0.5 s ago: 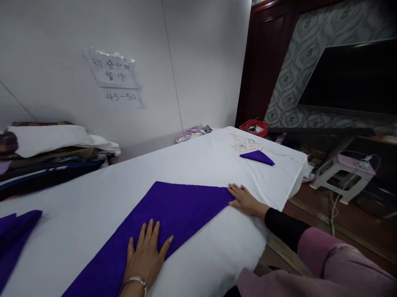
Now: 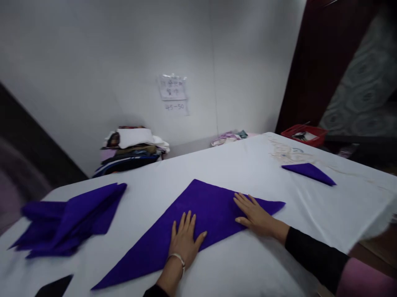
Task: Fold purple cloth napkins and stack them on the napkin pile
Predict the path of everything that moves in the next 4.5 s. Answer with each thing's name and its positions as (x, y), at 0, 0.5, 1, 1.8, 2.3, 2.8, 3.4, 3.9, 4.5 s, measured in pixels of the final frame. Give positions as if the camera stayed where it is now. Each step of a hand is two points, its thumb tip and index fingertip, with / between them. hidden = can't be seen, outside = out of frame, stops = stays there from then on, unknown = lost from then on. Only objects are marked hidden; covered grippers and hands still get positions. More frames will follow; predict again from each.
purple triangular cloth napkin: (200, 214) (197, 224) (201, 224) (205, 220) (206, 220) (203, 223) (198, 222) (196, 220) (196, 220)
left hand: (204, 231)/(195, 215) (204, 235)/(196, 216) (205, 234)/(197, 216) (204, 233)/(196, 216) (134, 260)/(117, 254) (172, 241)/(160, 229) unknown
right hand: (237, 220)/(232, 199) (192, 199)/(192, 187) (190, 197)/(189, 185) (188, 218)/(186, 204) (188, 221)/(186, 205) (185, 221)/(183, 204) (173, 216)/(172, 200) (188, 200)/(189, 187) (213, 201)/(213, 187)

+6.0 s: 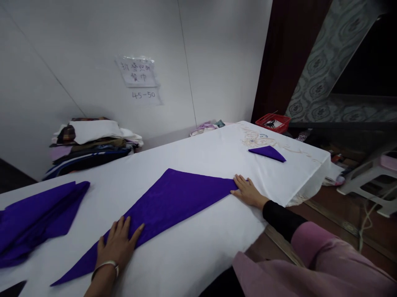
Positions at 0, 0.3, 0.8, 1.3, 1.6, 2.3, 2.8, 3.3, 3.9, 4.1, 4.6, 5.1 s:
purple triangular cloth napkin: (171, 202) (169, 204) (177, 203) (186, 198) (183, 201) (181, 203) (181, 207) stops
left hand: (136, 229)/(129, 217) (138, 229)/(129, 218) (165, 214)/(154, 204) (182, 219)/(172, 205) (118, 239)/(107, 232) (56, 295)/(65, 276) outside/(61, 294) outside/(61, 294) outside outside/(66, 292) outside (83, 280)/(79, 289)
right hand: (231, 192)/(233, 178) (232, 192)/(234, 180) (198, 218)/(192, 201) (200, 225)/(192, 209) (200, 225)/(192, 209) (200, 225)/(192, 211) (207, 228)/(197, 213) (208, 228)/(198, 213) (206, 228)/(196, 213) stops

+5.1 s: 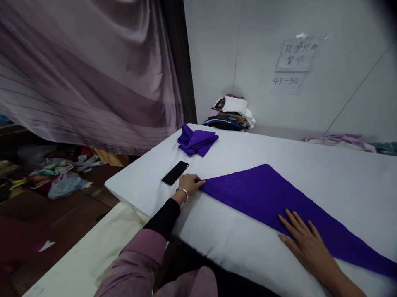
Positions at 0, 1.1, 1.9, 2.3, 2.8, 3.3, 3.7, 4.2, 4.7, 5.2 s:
purple triangular cloth napkin: (273, 200) (271, 200) (269, 199) (267, 199) (262, 197) (257, 200) stops
left hand: (204, 181)/(201, 183) (211, 178)/(209, 181) (212, 178)/(210, 181) (228, 181)/(227, 175) (237, 194)/(235, 181) (237, 196)/(236, 183) stops
right hand: (280, 238)/(278, 216) (280, 238)/(277, 216) (279, 236)/(276, 214) (279, 233)/(275, 212) (291, 181)/(287, 176) (268, 164)/(268, 164) stops

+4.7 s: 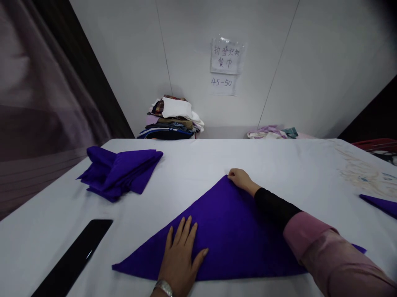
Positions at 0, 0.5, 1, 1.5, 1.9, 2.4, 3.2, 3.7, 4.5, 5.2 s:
purple triangular cloth napkin: (231, 234) (231, 235) (232, 230) (227, 229) (228, 227) (226, 222) (228, 218) (228, 217) (225, 219) (249, 230)
right hand: (230, 177)/(229, 179) (229, 177)/(227, 177) (228, 173)/(227, 174) (221, 184)/(218, 175) (214, 207)/(213, 189) (270, 244)/(262, 215) (302, 251)/(294, 220) (316, 247)/(310, 221) (330, 249)/(329, 228) (284, 265)/(275, 234)

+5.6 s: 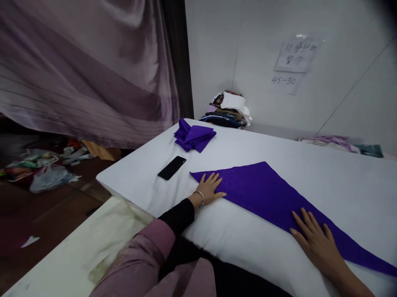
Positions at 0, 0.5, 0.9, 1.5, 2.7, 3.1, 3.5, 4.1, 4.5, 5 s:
purple triangular cloth napkin: (270, 196) (268, 195) (267, 195) (267, 197) (259, 191) (254, 188) (251, 184) (250, 182) stops
left hand: (225, 193)/(222, 179) (192, 180)/(197, 172) (193, 178)/(195, 177) (193, 177)/(193, 179) (189, 179)/(192, 178) stops
right hand: (293, 232)/(293, 213) (291, 231)/(291, 212) (291, 234)/(292, 213) (293, 236)/(293, 215) (232, 180)/(229, 177) (207, 178)/(203, 176) (206, 177)/(204, 178) (204, 178)/(201, 177) (200, 181)/(199, 180) (196, 182)/(197, 181)

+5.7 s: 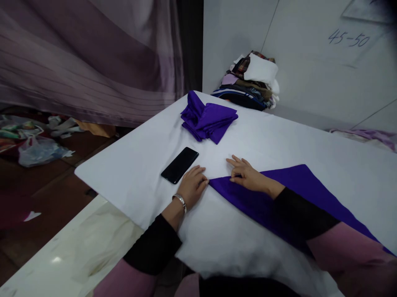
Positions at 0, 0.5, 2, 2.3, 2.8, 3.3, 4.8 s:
left hand: (207, 181)/(208, 182) (206, 181)/(207, 183) (204, 180)/(206, 183) (204, 180)/(206, 183) (207, 182)/(205, 184) (206, 180)/(205, 183) (232, 206)/(226, 183)
right hand: (231, 181)/(234, 182) (238, 181)/(236, 182) (229, 184)/(228, 184) (234, 184)/(234, 185) (233, 178)/(231, 181) (231, 177)/(230, 180) (257, 185)/(252, 170)

